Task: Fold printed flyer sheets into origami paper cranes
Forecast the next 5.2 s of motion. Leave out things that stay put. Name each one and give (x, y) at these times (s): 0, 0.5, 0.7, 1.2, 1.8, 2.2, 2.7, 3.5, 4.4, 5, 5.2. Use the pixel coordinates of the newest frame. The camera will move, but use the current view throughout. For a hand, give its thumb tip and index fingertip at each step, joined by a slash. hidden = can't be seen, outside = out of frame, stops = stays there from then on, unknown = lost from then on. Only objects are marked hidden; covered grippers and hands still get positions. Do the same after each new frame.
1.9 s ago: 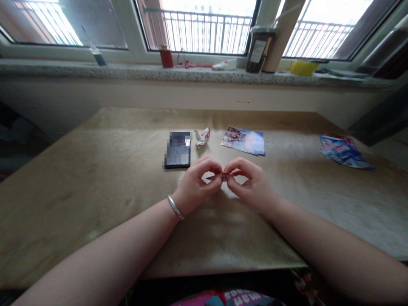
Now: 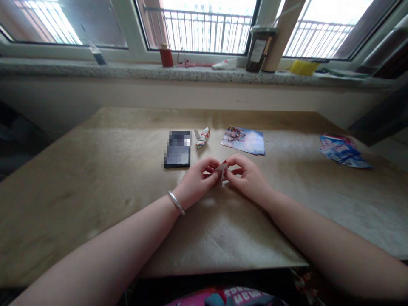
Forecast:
left hand: (223, 173)/(221, 172) (227, 173)/(223, 169) (226, 177)/(224, 168) (217, 171)/(214, 166) (217, 178)/(220, 178) (216, 180)/(220, 181) (214, 183)/(221, 186) (210, 181)/(221, 182) (189, 153)/(191, 147) (213, 177)/(218, 174) (216, 184)/(224, 181)
right hand: (224, 173)/(224, 172) (222, 170)/(227, 169) (222, 168)/(227, 168) (221, 174)/(228, 169) (224, 175)/(228, 170) (225, 180)/(223, 183) (228, 184)/(223, 187) (226, 177)/(223, 178) stops

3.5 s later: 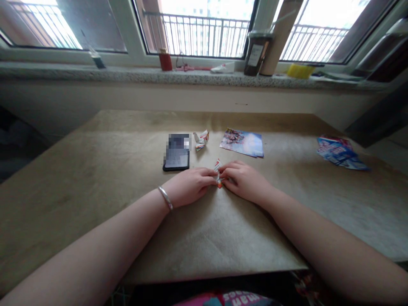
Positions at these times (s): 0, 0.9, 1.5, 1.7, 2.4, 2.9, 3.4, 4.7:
left hand: (208, 185)/(219, 186) (187, 158)/(190, 152) (211, 181)/(216, 178) (214, 188)/(222, 185) (211, 188)/(223, 185) (212, 187)/(219, 184) (210, 190)/(220, 184) (213, 185)/(219, 175)
right hand: (224, 181)/(221, 182) (225, 181)/(222, 181) (226, 180)/(224, 179) (226, 180)/(224, 181) (231, 181)/(229, 185) (231, 180)/(226, 181) (226, 178)/(222, 179) (227, 175)/(222, 164)

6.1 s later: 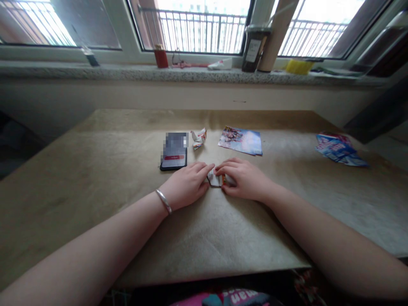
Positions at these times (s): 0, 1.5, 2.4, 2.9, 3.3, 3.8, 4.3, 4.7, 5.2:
left hand: (208, 182)/(214, 168) (206, 178)/(210, 173) (201, 178)/(200, 181) (198, 179)/(195, 182) (199, 179)/(197, 181) (210, 181)/(208, 182) (208, 183)/(204, 185) (201, 178)/(207, 182) (209, 177)/(210, 179)
right hand: (225, 186)/(216, 178) (226, 178)/(220, 173) (225, 180)/(224, 181) (231, 181)/(231, 182) (233, 180)/(231, 182) (221, 181)/(221, 183) (219, 183)/(218, 183) (229, 181)/(221, 180) (224, 177)/(222, 177)

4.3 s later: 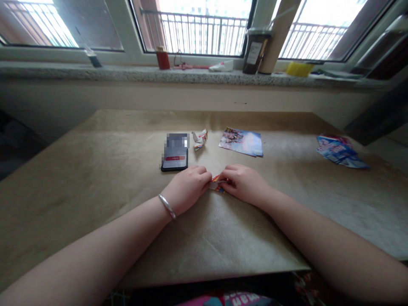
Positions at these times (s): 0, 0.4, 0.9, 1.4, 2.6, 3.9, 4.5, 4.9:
red and white folded flyer sheet: (217, 183) (217, 180) (219, 176) (217, 180) (217, 180) (216, 174) (218, 168) (218, 167)
left hand: (210, 184)/(206, 186) (203, 179)/(209, 183) (212, 178)/(213, 180) (206, 180)/(210, 181) (209, 183)/(207, 183) (211, 176)/(209, 176) (208, 170)/(206, 170) (206, 168)/(203, 170)
right hand: (222, 184)/(220, 184) (231, 183)/(223, 182) (226, 178)/(224, 178) (227, 178)/(223, 180) (226, 181)/(225, 181) (225, 175)/(225, 179) (228, 169)/(226, 171) (229, 167)/(228, 168)

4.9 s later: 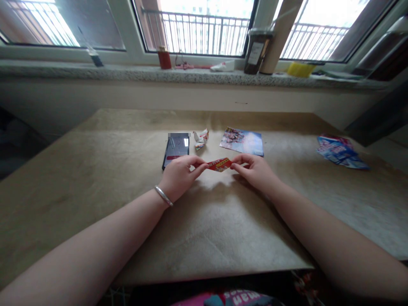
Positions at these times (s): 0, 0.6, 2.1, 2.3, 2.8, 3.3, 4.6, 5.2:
red and white folded flyer sheet: (219, 165) (220, 163) (218, 165) (216, 166) (216, 168) (211, 167) (219, 171) (217, 173)
left hand: (207, 166)/(204, 168) (203, 164)/(200, 167) (218, 179)/(214, 162) (216, 173)/(213, 164) (209, 162)/(203, 162) (212, 173)/(213, 167) (213, 178)/(209, 184) (211, 178)/(212, 173)
right hand: (230, 166)/(229, 167) (234, 163)/(232, 164) (228, 165)/(230, 167) (227, 167)/(228, 169) (227, 175)/(227, 175) (223, 177)/(221, 175) (222, 176)/(223, 178) (221, 178)/(218, 168)

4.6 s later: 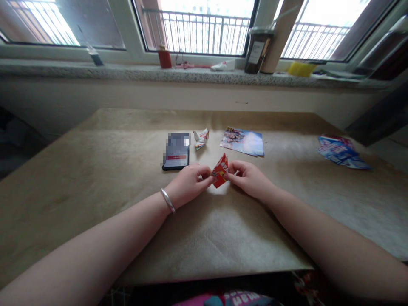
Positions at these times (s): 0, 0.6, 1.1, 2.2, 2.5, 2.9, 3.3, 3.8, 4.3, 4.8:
left hand: (214, 178)/(210, 184) (212, 178)/(213, 173) (212, 180)/(212, 176) (214, 181)/(214, 177) (210, 179)/(215, 177) (211, 180)/(215, 181) (211, 182)/(215, 183) (207, 177)/(212, 176) (210, 179)/(217, 179) (210, 182)/(215, 181)
right hand: (223, 177)/(224, 178) (223, 178)/(219, 168) (222, 182)/(220, 169) (225, 181)/(225, 181) (225, 178)/(223, 179) (227, 180)/(221, 180) (225, 180)/(219, 182) (224, 178)/(222, 179) (226, 178)/(217, 179) (224, 179)/(218, 181)

